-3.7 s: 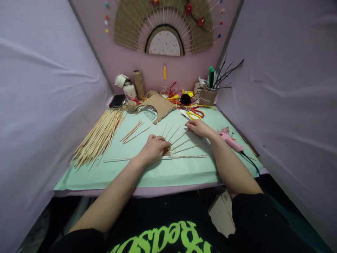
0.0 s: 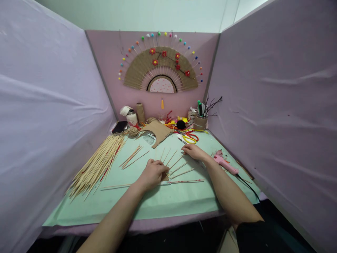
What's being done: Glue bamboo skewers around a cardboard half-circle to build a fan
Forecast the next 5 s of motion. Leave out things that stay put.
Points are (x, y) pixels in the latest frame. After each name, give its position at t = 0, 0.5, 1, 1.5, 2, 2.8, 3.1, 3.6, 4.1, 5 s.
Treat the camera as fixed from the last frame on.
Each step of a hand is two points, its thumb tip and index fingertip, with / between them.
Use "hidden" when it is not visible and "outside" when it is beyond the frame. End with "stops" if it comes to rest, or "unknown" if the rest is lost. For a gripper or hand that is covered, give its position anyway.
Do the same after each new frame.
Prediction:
left hand: (167, 173)/(169, 174) (166, 173)/(168, 174) (166, 172)/(168, 174) (165, 172)/(169, 173) (165, 172)/(169, 174) (166, 173)/(169, 174) (166, 173)/(169, 174) (166, 173)/(170, 172) (160, 168)/(168, 166) (169, 165)/(170, 161)
right hand: (183, 148)/(183, 153) (183, 149)/(183, 153) (182, 149)/(182, 153) (182, 149)/(182, 153) (182, 149)/(182, 153) (182, 149)/(183, 154) (182, 149)/(183, 153) (182, 149)/(183, 153) (183, 148)/(183, 153) (221, 161)/(225, 162)

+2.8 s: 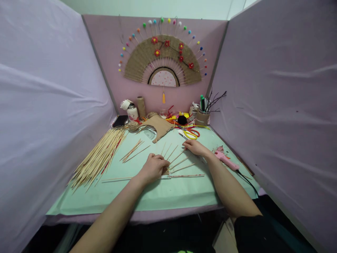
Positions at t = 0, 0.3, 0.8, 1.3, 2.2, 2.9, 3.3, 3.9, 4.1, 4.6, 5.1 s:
pink hot glue gun: (225, 160) (225, 160) (225, 160) (225, 160) (222, 157) (223, 143) (190, 153) (174, 162) stops
short bamboo skewer: (172, 153) (172, 153) (172, 153) (172, 153) hidden (157, 142) (150, 148) stops
left hand: (167, 167)/(169, 168) (167, 167)/(169, 168) (166, 167)/(170, 166) (161, 162)/(168, 160) (170, 160)/(170, 156) (158, 144)/(158, 147) (151, 147)/(151, 149) (153, 150)/(153, 152) stops
right hand: (183, 144)/(183, 149) (183, 144)/(184, 149) (183, 144)/(184, 148) (184, 144)/(184, 148) (222, 157)/(226, 158) (220, 144)/(220, 149) (190, 154)/(189, 161) (174, 160)/(179, 172) stops

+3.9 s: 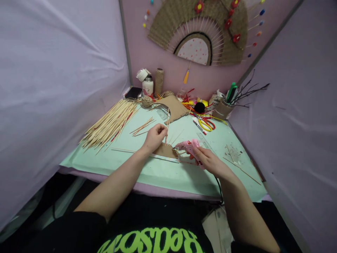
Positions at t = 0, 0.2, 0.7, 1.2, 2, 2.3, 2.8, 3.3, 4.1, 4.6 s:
pink hot glue gun: (191, 148) (189, 148) (189, 148) (190, 147) (190, 145) (190, 145) (212, 137) (231, 148) (235, 152) (235, 152)
short bamboo skewer: (167, 126) (168, 127) (167, 127) (167, 127) (167, 127) (167, 127) (168, 127) (182, 129) (185, 137) (183, 140)
left hand: (167, 130)/(167, 132) (167, 130)/(166, 132) (167, 130)/(166, 132) (167, 130)/(166, 132) (167, 130)/(166, 132) (167, 130)/(166, 132) (167, 130)/(167, 132) (180, 132)/(179, 134) (179, 137)/(182, 137) (178, 142)/(181, 144)
right hand: (191, 146)/(190, 158) (190, 147)/(190, 159) (189, 147)/(190, 158) (191, 146)/(192, 157) (190, 144)/(191, 156) (190, 143)/(189, 153) (210, 141)/(211, 143) (231, 146)/(236, 146) (191, 128)/(195, 130) (188, 130)/(190, 131)

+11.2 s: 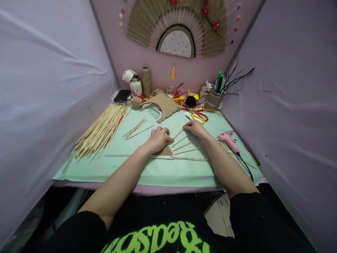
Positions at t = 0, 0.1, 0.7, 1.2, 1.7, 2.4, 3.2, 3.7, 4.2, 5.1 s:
left hand: (170, 141)/(173, 143) (170, 141)/(173, 143) (171, 141)/(173, 143) (171, 141)/(174, 143) (172, 141)/(174, 143) (171, 141)/(174, 143) (170, 139)/(175, 140) (168, 135)/(174, 134) (164, 136)/(173, 136) (163, 130)/(166, 129)
right hand: (184, 127)/(183, 128) (184, 127)/(183, 128) (185, 126)/(184, 128) (185, 125)/(184, 128) (185, 125)/(184, 128) (185, 125)/(184, 128) (185, 125)/(184, 128) (185, 125)/(184, 128) (185, 125)/(184, 128) (193, 120)/(191, 122)

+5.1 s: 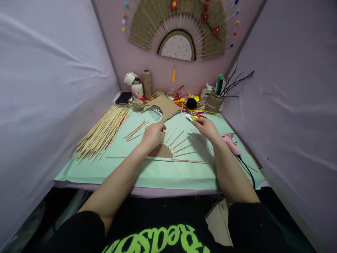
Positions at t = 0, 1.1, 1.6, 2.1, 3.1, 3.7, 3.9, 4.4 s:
pink hot glue gun: (231, 144) (227, 140) (207, 141) (179, 143) (175, 144) (176, 142) stops
short bamboo skewer: (171, 136) (171, 121) (146, 124) (139, 127) (137, 128) stops
left hand: (163, 132)/(166, 131) (167, 126)/(168, 128) (153, 126)/(152, 129) stops
right hand: (193, 122)/(192, 124) (226, 141)/(232, 145) unknown

